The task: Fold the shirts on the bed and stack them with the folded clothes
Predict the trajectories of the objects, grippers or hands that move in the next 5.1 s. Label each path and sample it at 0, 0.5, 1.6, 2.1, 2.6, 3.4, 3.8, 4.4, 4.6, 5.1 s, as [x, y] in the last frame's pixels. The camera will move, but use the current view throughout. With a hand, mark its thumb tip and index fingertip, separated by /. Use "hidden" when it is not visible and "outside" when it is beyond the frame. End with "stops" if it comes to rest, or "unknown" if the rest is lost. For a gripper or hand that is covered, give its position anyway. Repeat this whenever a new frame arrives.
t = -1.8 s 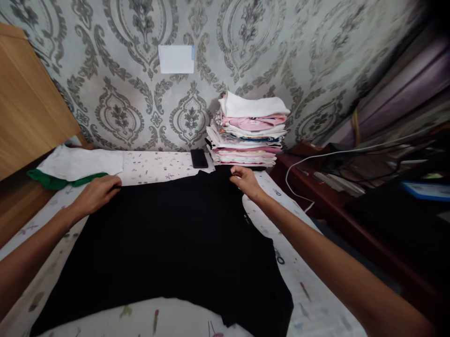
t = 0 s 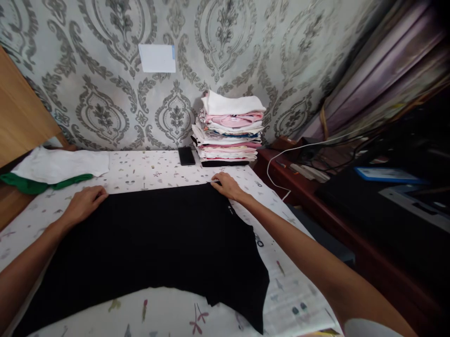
black T-shirt: [160, 236] [161, 235] [157, 233] [154, 234] [154, 228] [155, 221] [156, 221] [162, 220] [162, 220] [171, 217]
left hand: [108, 192]/[104, 198] [159, 182]/[160, 183] [97, 201]/[93, 190] [77, 311]/[102, 279] unknown
right hand: [215, 182]/[214, 183] [216, 182]/[219, 184] [211, 202]/[208, 189] [265, 307]/[245, 282] [245, 244]/[239, 244] [227, 210]/[226, 212] [221, 208]/[224, 211] [197, 209]/[197, 194] [197, 209]/[197, 195] [112, 252]/[115, 245]

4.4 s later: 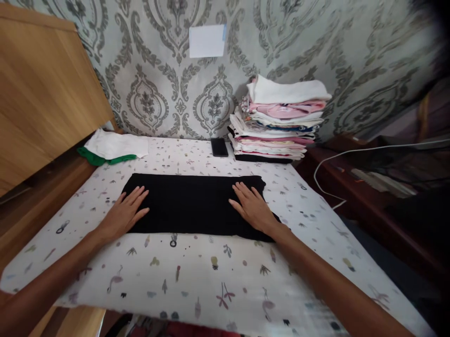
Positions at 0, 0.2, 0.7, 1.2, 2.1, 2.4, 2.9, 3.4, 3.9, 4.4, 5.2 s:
black T-shirt: [193, 204] [193, 204] [201, 203] [199, 204] [215, 203] [216, 203] [217, 203] [217, 203] [216, 204] [249, 203] [256, 209]
left hand: [146, 207]/[149, 191] [139, 203]/[142, 187] [137, 173]/[134, 170] [140, 177]/[132, 174] [197, 169]/[194, 172] [192, 168]/[194, 168] [193, 188]/[197, 176] [184, 175]/[188, 170] [175, 175]/[168, 174] [217, 151]/[212, 153] [264, 176]/[266, 169]
right hand: [230, 199]/[229, 185] [229, 200]/[229, 186] [155, 221]/[157, 216] [122, 225]/[117, 221] [193, 224]/[196, 216] [198, 220]/[198, 213] [170, 218]/[186, 195] [179, 223]/[184, 205] [174, 228]/[169, 224] [222, 223]/[228, 226] [303, 229]/[305, 227]

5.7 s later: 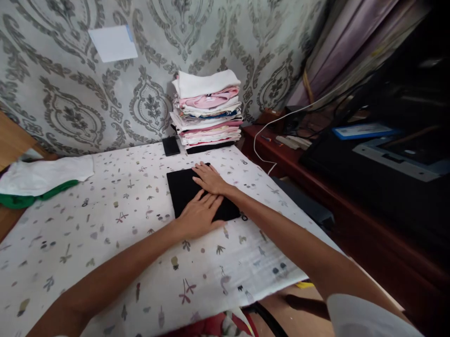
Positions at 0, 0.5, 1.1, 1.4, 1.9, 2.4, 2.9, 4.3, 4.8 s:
black T-shirt: [200, 194] [200, 194] [201, 197] [200, 199] [200, 199] [200, 199] [200, 197] [208, 62] [205, 78]
left hand: [227, 223]/[224, 198] [214, 220]/[220, 224] [176, 194]/[170, 184] [191, 186]/[187, 176] [187, 186]/[172, 176] [192, 229]/[180, 203] [180, 217]/[178, 221] [188, 64]/[179, 57] [191, 93]/[183, 85]
right hand: [192, 177]/[191, 168] [194, 176]/[191, 169] [194, 176]/[191, 167] [190, 177]/[184, 170] [188, 179]/[186, 170] [190, 175]/[188, 170] [198, 175]/[195, 167] [232, 57]/[234, 56] [200, 77]/[202, 68]

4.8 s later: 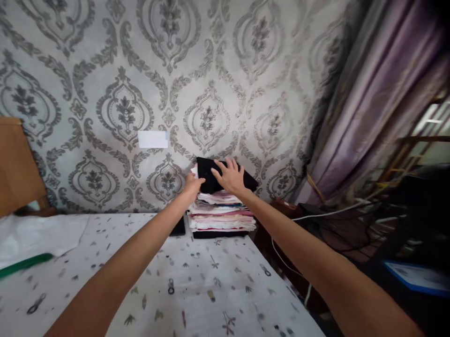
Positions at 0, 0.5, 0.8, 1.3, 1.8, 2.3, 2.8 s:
white T-shirt: [39, 236] [39, 236] outside outside hidden outside hidden
left hand: [207, 183]/[200, 174] [72, 246]/[83, 235] [29, 250]/[35, 245] [20, 234]/[19, 238] outside/[117, 330] outside outside
right hand: [217, 172]/[219, 165] [208, 175]/[214, 168] [173, 224]/[172, 223] [126, 313]/[120, 314] outside/[82, 318] [175, 316]/[178, 307] [189, 278]/[180, 278]

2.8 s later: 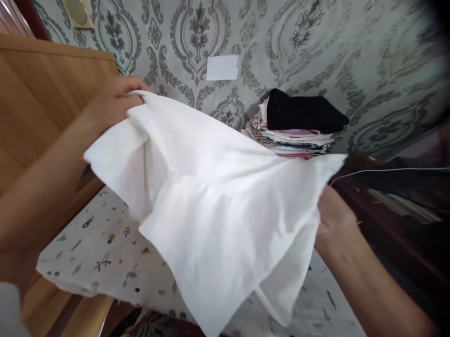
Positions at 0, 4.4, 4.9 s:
white T-shirt: [214, 201] [165, 220] [170, 219]
left hand: [143, 105]/[151, 105] [149, 212]/[147, 210] [234, 216]/[233, 214]
right hand: [282, 166]/[271, 168] outside/[234, 336] outside

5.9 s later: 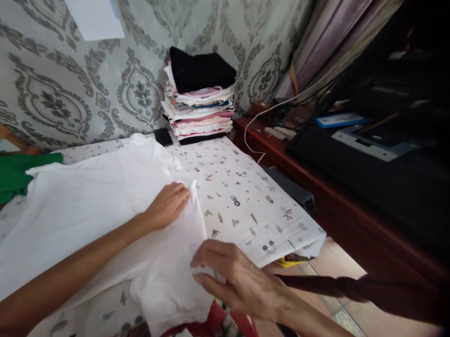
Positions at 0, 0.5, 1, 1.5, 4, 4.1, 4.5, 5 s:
white T-shirt: [102, 215] [102, 215] [122, 209] [133, 203] [135, 208] [136, 209] [127, 209] [117, 215]
left hand: [187, 198]/[190, 201] [185, 210]/[198, 205] [147, 141]/[153, 140] [149, 134]/[152, 137] [41, 159]/[42, 166] [46, 159]/[45, 166] [43, 164]/[41, 162] [37, 167]/[31, 174]
right hand: [196, 277]/[190, 273] [194, 183]/[191, 180] [171, 156]/[169, 156] [184, 149]/[182, 150] [138, 134]/[142, 133] [140, 136]/[143, 135] [142, 131]/[143, 131] [140, 149]/[138, 151]

